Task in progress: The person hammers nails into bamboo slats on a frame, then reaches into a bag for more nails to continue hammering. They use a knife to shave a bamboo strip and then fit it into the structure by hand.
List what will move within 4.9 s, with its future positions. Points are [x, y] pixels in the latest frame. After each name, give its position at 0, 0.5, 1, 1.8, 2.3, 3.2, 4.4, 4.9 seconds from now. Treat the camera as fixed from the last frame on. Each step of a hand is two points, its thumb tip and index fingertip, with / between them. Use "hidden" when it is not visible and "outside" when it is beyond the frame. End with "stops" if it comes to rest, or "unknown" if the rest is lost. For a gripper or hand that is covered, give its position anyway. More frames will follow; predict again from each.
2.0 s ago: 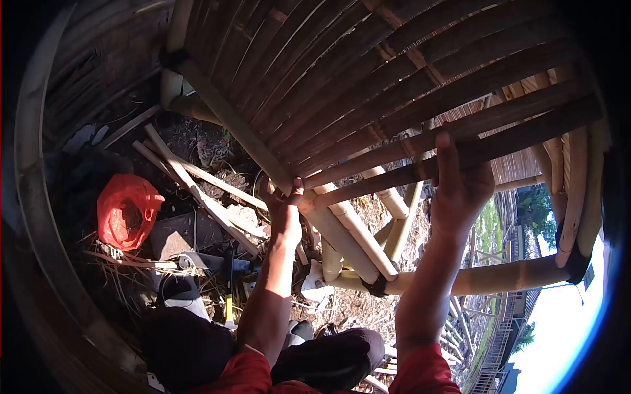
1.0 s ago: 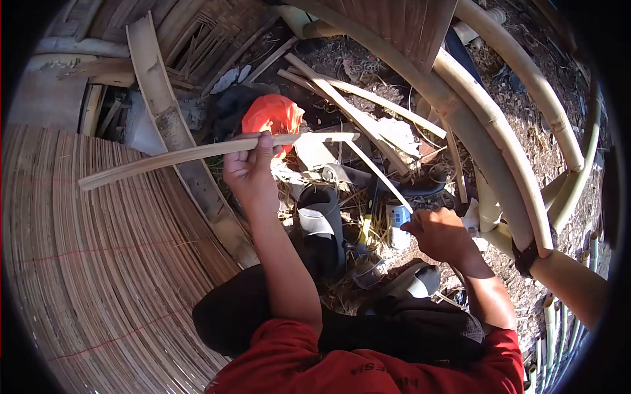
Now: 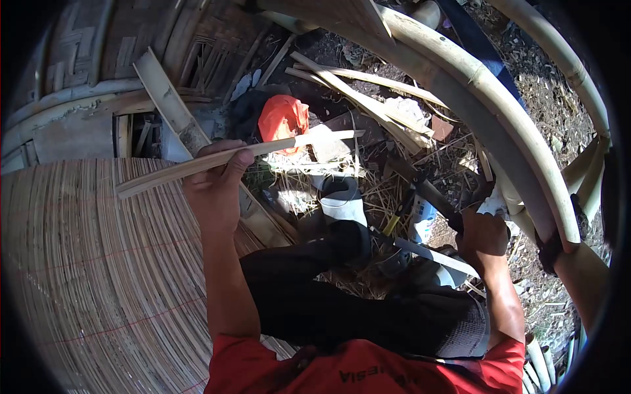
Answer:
long bamboo slat with dark skin: [237, 155] [246, 159] [257, 168] [274, 158] [273, 162] [281, 161] [279, 151] [268, 151]
machete with black handle: [432, 195] [427, 192] [310, 150] [334, 136] [305, 152] [292, 167] [377, 138] [388, 143]
left hand: [243, 151]/[234, 140] [228, 170]/[216, 161] [240, 180]/[229, 175] [243, 183]/[228, 174] [243, 186]/[232, 175] [246, 185]/[232, 174] [234, 169]/[222, 166] [231, 163]/[219, 164]
right hand: [461, 234]/[467, 224] [469, 262]/[478, 260] [340, 193]/[359, 199] [351, 174]/[375, 180] [343, 196]/[354, 191] [340, 203]/[363, 195] [385, 169]/[402, 182] [391, 181]/[409, 195]

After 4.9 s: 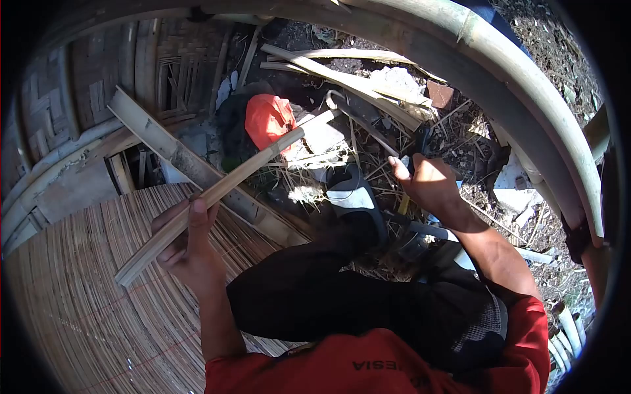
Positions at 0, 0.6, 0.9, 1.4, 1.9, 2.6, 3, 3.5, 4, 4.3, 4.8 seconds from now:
long bamboo slat with dark skin: [235, 178] [238, 184] [241, 181] [243, 183] [244, 182] [240, 174] [240, 178] [245, 204] [245, 202] [246, 200] [249, 183]
machete with black handle: [373, 133] [278, 182] [303, 161] [305, 158] [326, 136] [355, 139] [368, 137] [308, 159] [303, 162] [300, 166] [342, 144]
left hand: [197, 205]/[189, 206] [205, 208]/[194, 208] [201, 210]/[194, 209] [208, 217]/[195, 216] [203, 212]/[193, 212] [195, 202]/[189, 203] [195, 203]/[189, 205] [227, 233]/[213, 232] [223, 232]/[207, 230] [223, 227]/[207, 225] [214, 218]/[200, 218]
right hand: [388, 172]/[414, 183] [342, 211]/[367, 203] [345, 197]/[366, 195] [346, 192]/[370, 191] [356, 175]/[381, 172] [381, 181]/[405, 179] [391, 174]/[414, 174] [350, 205]/[373, 205] [346, 200]/[369, 203] [345, 210]/[374, 199] [379, 187]/[407, 187]

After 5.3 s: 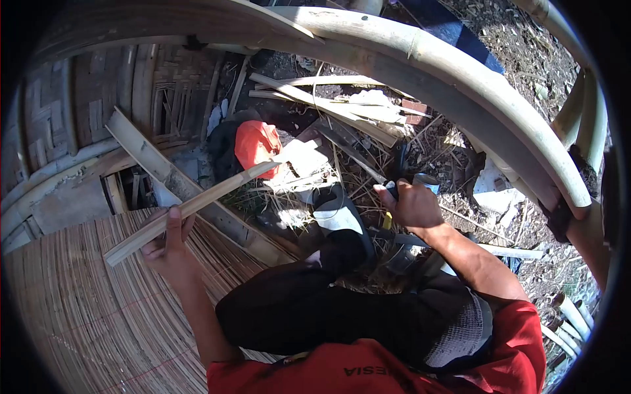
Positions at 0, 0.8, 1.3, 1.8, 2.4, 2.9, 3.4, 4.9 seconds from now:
long bamboo slat with dark skin: [212, 195] [390, 384] hidden hidden [244, 161] hidden hidden hidden
machete with black handle: [360, 160] [379, 153] stops
left hand: [172, 210]/[168, 210] [167, 117]/[183, 97] [190, 230]/[122, 86] [252, 4]/outside outside [302, 100]/[331, 94] [302, 60]/[327, 61] [330, 63]/[318, 56]

